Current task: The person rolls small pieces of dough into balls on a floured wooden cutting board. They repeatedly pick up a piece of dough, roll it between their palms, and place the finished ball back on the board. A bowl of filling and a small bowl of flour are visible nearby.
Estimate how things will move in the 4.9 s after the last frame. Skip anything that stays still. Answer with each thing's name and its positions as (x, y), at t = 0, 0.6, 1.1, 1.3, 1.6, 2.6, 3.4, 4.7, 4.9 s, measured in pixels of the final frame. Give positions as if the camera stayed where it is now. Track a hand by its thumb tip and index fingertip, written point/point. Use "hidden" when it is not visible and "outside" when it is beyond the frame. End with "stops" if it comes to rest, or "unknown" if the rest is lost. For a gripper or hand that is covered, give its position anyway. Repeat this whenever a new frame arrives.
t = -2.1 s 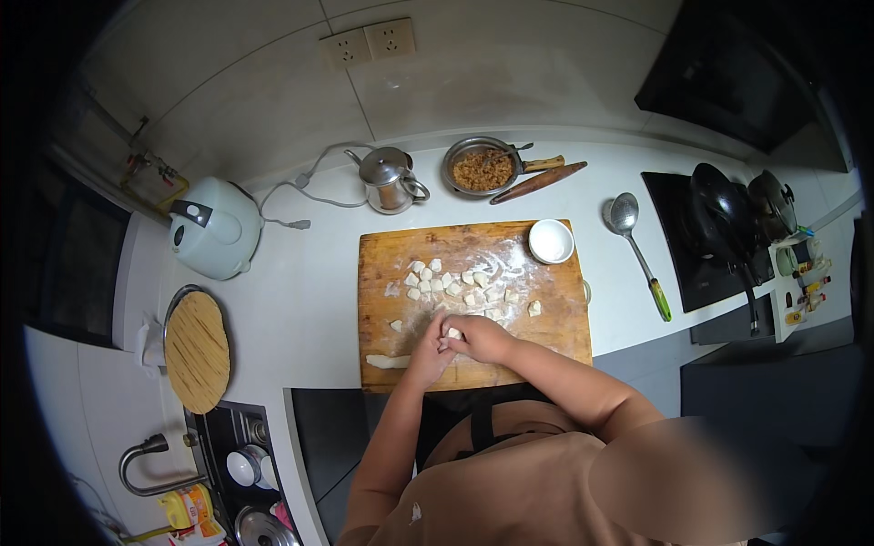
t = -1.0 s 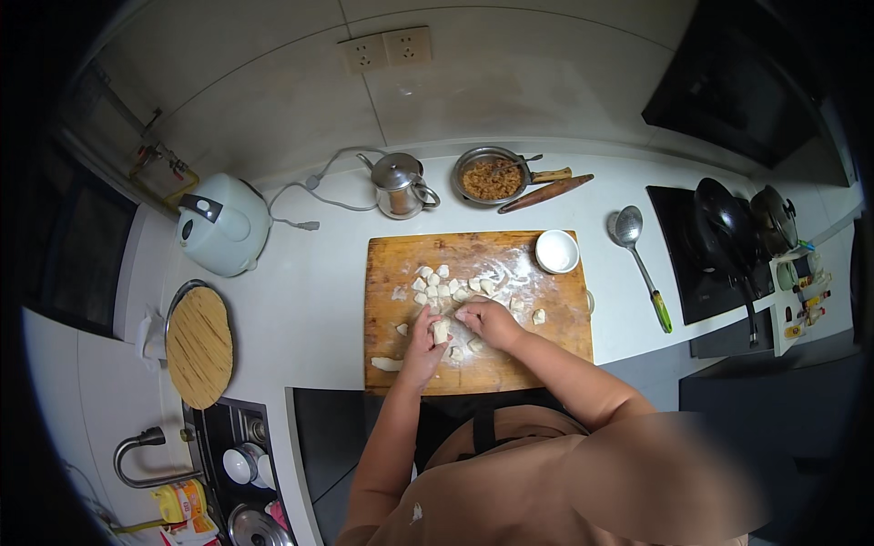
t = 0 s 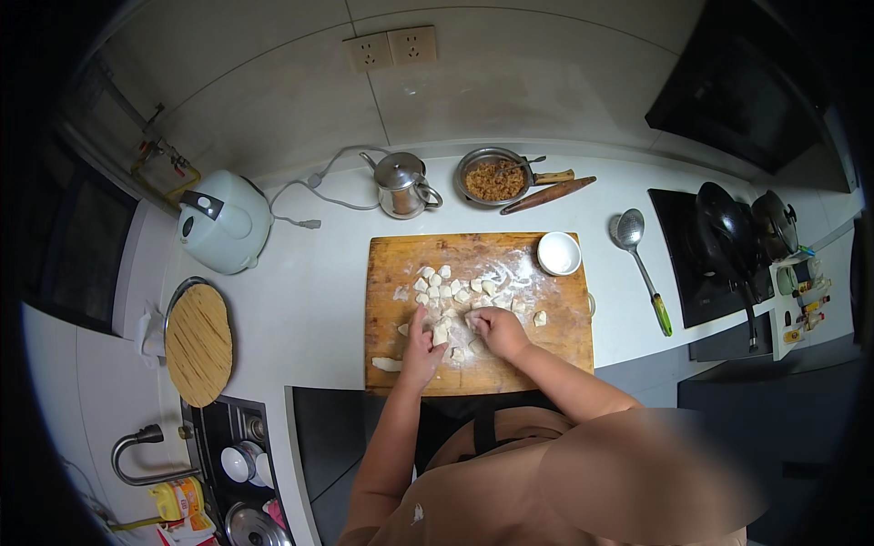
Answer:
short length of dough: (440, 333) (440, 336) (455, 340) (456, 340) (456, 343) (458, 340) (463, 316) hidden hidden
left hand: (445, 345)/(420, 304) (440, 345)/(432, 304) (452, 353)/(440, 305) (453, 353)/(445, 304) (459, 354)/(449, 311) (465, 342)/(450, 315) (453, 313)/(459, 303) (428, 316)/(459, 286) (429, 304)/(455, 280)
right hand: (475, 323)/(468, 317) (502, 306)/(501, 300) (456, 351)/(455, 336) (457, 350)/(455, 334) (459, 348)/(461, 338) (497, 309)/(495, 300) (475, 324)/(474, 317) (423, 357)/(416, 305) (450, 339)/(448, 291)

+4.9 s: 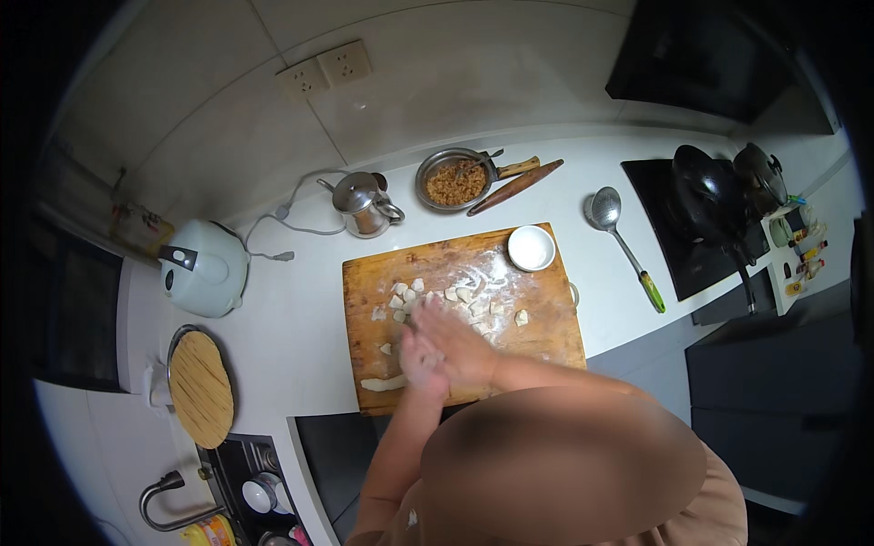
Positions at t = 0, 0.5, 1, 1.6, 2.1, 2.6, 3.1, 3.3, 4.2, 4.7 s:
long dough rope: (402, 381) (402, 381) (402, 381) (402, 381) (416, 368) (403, 362) (412, 383) (415, 382) (423, 382) (423, 382)
short length of dough: hidden (453, 317) (429, 330) hidden hidden hidden hidden hidden hidden hidden
bunch of small dough pieces: (451, 302) (451, 302) (451, 302) (451, 302) (451, 302) (435, 316) (428, 311) (417, 310) (430, 310) (428, 301)
left hand: (400, 325)/(424, 296) (418, 310)/(449, 296) (416, 320)/(431, 320) (398, 330)/(392, 313) (430, 363)/(419, 347) (416, 359)/(411, 349) (455, 379)/(455, 361) (448, 373)/(440, 352) (421, 343)/(400, 314) (420, 341)/(407, 315)
right hand: (425, 357)/(416, 310) (519, 243)/(503, 230) (510, 266)/(497, 259) (529, 254)/(524, 239) (520, 263)/(519, 257) (486, 323)/(486, 287) (482, 325)/(476, 296) (451, 357)/(438, 330) (481, 328)/(478, 294) (482, 324)/(469, 299)

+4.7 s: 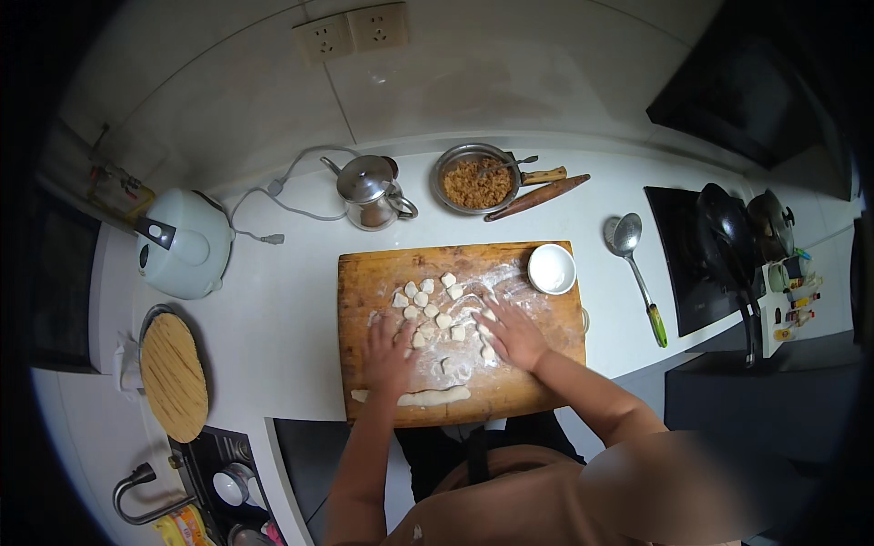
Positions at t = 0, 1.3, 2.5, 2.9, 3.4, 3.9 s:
bunch of small dough pieces: (440, 314) (429, 303) (436, 328) (453, 334) (451, 319) (461, 332)
left hand: (418, 347)/(407, 317) (430, 315)/(412, 287) (431, 321)/(417, 281) (433, 363)/(432, 307) (432, 347)/(439, 306) (450, 332)/(455, 298)
right hand: (488, 340)/(478, 311) (443, 326)/(435, 291) (448, 342)/(437, 300) (475, 370)/(467, 324) (467, 328)/(461, 292) (472, 314)/(475, 275)

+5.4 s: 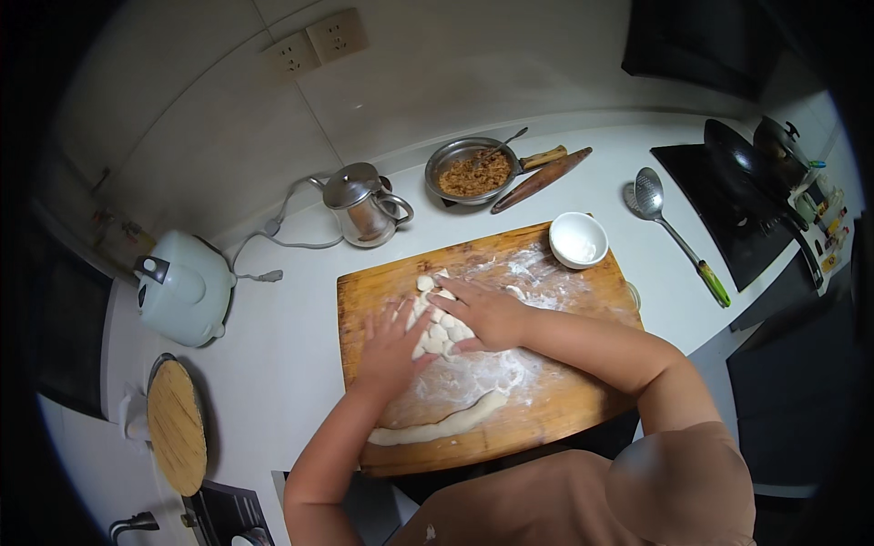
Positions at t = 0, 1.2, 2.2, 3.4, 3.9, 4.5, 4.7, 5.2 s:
long dough rope: (442, 429) (473, 408) (508, 360) (519, 353) (509, 358) (516, 365) (518, 366) (535, 370)
bunch of small dough pieces: (438, 325) (417, 314) stops
left hand: (432, 358)/(425, 308) (438, 424)/(432, 405) (504, 376)/(470, 327) (526, 362)/(492, 310) (510, 364)/(467, 313) (496, 411)/(457, 363) (503, 394)/(466, 345) (515, 403)/(484, 350)
right hand: (454, 352)/(432, 297) (521, 386)/(516, 370) (518, 337)/(525, 286) (510, 337)/(519, 287) (506, 342)/(510, 294) (489, 381)/(494, 327) unknown

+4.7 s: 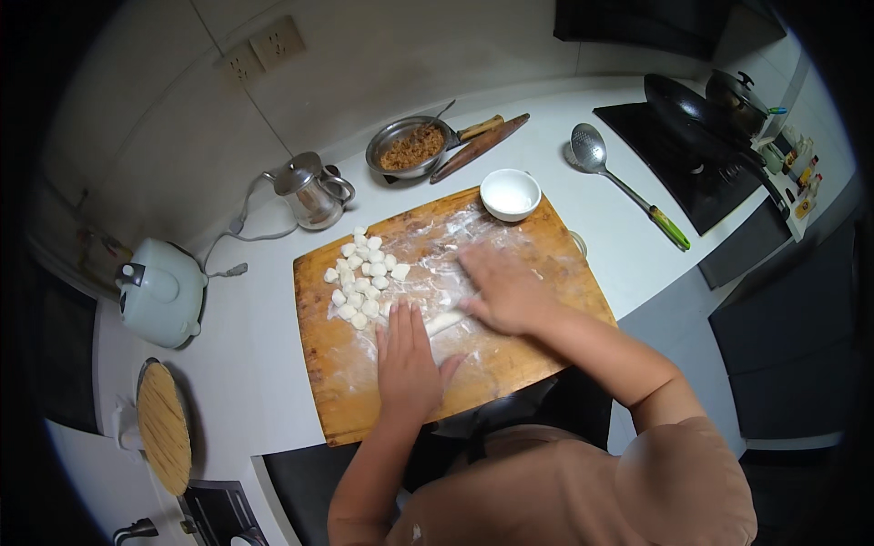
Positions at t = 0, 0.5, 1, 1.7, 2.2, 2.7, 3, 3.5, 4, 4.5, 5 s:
long dough rope: (457, 315) (475, 320) (480, 342) (467, 340) (433, 347) (416, 347) (413, 352) (406, 356) stops
small dough piece: hidden hidden hidden hidden hidden hidden (474, 299) (426, 288) (409, 310) stops
small dough piece: hidden hidden hidden hidden hidden hidden hidden hidden (469, 316) (476, 275) (402, 253)
left hand: (457, 352)/(413, 305) (470, 362)/(432, 309) (459, 403)/(422, 350) (391, 389)/(366, 355) (375, 383)/(355, 349) (479, 314)/(449, 253) (467, 320)/(470, 304) (451, 325)/(420, 275) (475, 333)/(455, 288) (461, 331)/(449, 310) (467, 341)/(426, 285)

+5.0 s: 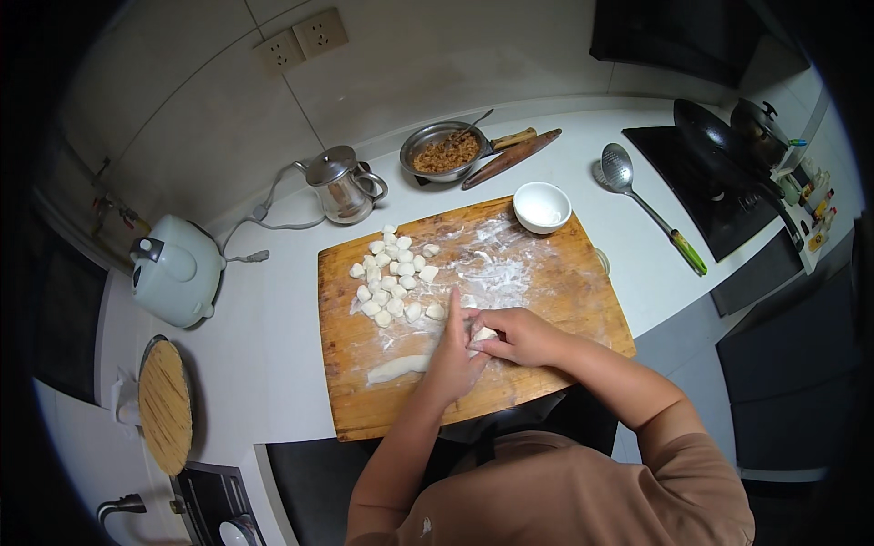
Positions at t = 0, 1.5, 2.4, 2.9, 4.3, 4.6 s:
long dough rope: (429, 362) (424, 358) (419, 359) (421, 358) (441, 342) (445, 333)
small dough piece: (485, 334) (448, 261) stops
small dough piece: hidden (484, 324) (483, 291) stops
small dough piece: hidden hidden hidden hidden (477, 315) (492, 261)
left hand: (486, 347)/(451, 289) (469, 340)/(472, 330) (467, 345)/(459, 308) (467, 341)/(467, 329) (464, 332)/(463, 322) (458, 334)/(448, 298)
right hand: (479, 349)/(476, 333) (473, 332)/(475, 319) (457, 340)/(459, 327) (462, 336)/(467, 321) (470, 323)/(469, 307) (490, 269)/(478, 249)

